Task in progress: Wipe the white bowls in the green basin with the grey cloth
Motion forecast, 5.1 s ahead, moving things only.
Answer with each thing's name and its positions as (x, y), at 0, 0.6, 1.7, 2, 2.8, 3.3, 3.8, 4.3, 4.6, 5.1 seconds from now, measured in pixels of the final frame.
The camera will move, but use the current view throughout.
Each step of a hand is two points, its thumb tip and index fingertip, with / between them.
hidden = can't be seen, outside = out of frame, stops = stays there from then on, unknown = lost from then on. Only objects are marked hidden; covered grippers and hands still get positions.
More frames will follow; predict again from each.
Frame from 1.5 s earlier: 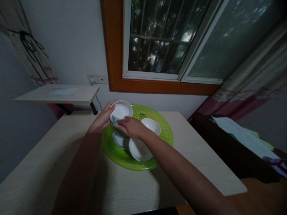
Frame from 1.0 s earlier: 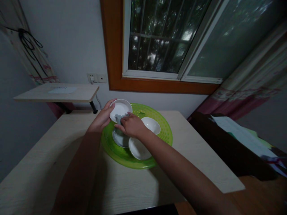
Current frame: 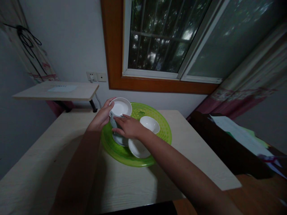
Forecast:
grey cloth: (115, 122) (122, 117) (122, 114) (122, 117) (121, 117) (115, 122) (120, 120) (118, 119) (124, 115) (118, 117)
right hand: (112, 131)/(113, 119) (117, 123)/(123, 117) (118, 121)/(123, 111) (117, 122)/(123, 116) (118, 122)/(124, 118) (113, 130)/(113, 117) (119, 123)/(122, 122) (122, 123)/(121, 122) (127, 120)/(127, 120) (117, 127)/(116, 117)

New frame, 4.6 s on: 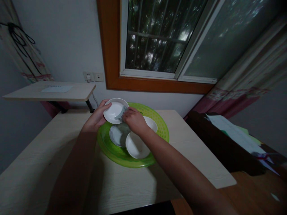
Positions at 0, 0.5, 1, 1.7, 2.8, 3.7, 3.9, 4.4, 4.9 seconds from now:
grey cloth: (122, 115) (115, 117) (120, 114) (120, 114) (115, 118) (115, 118) (120, 116) (114, 119) (122, 113)
right hand: (124, 120)/(124, 120) (114, 127)/(113, 118) (116, 123)/(121, 118) (115, 122)/(122, 119) (111, 131)/(112, 119) (111, 129)/(113, 121) (115, 123)/(120, 121) (111, 131)/(111, 120) (117, 123)/(122, 119)

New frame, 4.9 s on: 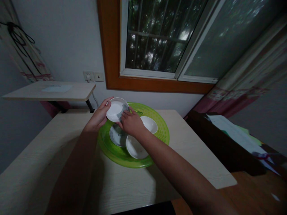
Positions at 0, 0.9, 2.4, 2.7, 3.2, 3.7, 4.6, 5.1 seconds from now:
grey cloth: (122, 113) (120, 117) (125, 112) (117, 117) (123, 113) (120, 116) (117, 116) (122, 115)
right hand: (117, 123)/(122, 119) (119, 124)/(122, 122) (124, 119)/(124, 119) (115, 129)/(114, 120) (119, 122)/(122, 121) (117, 124)/(119, 124) (114, 126)/(112, 120) (121, 124)/(122, 124)

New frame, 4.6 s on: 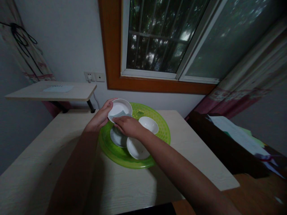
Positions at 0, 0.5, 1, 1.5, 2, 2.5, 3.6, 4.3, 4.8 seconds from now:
grey cloth: (117, 116) (122, 115) (118, 115) (118, 115) (113, 122) (115, 121) (116, 121) (116, 122) (113, 122)
right hand: (115, 126)/(112, 121) (122, 124)/(122, 124) (111, 130)/(111, 117) (113, 123)/(121, 112) (111, 130)/(113, 120) (113, 124)/(119, 111) (119, 124)/(120, 125) (120, 126)/(120, 123) (110, 133)/(111, 119)

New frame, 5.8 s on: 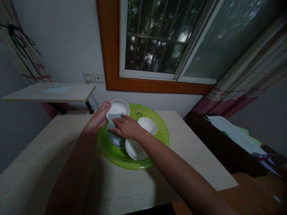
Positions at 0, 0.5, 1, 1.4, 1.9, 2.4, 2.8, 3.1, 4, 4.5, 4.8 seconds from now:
grey cloth: (113, 122) (117, 119) (117, 118) (123, 114) (115, 119) (121, 118) (116, 123) (120, 119) (119, 118) (112, 124) (118, 120)
left hand: (113, 103)/(114, 100) (112, 102)/(114, 99) (112, 103)/(114, 100) (114, 110)/(110, 96) (112, 104)/(112, 98) (112, 104)/(113, 100) (113, 104)/(114, 100) (111, 104)/(112, 100) (113, 104)/(113, 101) stops
right hand: (111, 130)/(112, 122) (117, 126)/(120, 125) (119, 125)/(119, 124) (124, 121)/(125, 121) (116, 131)/(113, 123) (124, 124)/(122, 123) (118, 126)/(118, 124) (119, 124)/(122, 124) (113, 126)/(121, 124) (111, 134)/(109, 119) (115, 125)/(121, 125)

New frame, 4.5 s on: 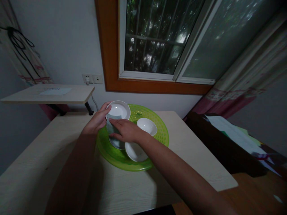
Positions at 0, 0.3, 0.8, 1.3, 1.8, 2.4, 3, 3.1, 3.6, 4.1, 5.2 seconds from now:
grey cloth: (112, 125) (117, 121) (118, 123) (115, 124) (117, 124) (116, 124) (118, 124) (120, 122) (116, 122) (113, 122) (112, 125)
right hand: (110, 135)/(108, 120) (114, 126)/(121, 126) (119, 125)/(121, 125) (116, 128)/(118, 126) (118, 125)/(119, 125) (118, 127)/(119, 126) (119, 126)/(120, 127) (120, 126)/(120, 126) (118, 128)/(119, 127) (109, 134)/(110, 119) (109, 133)/(111, 122)

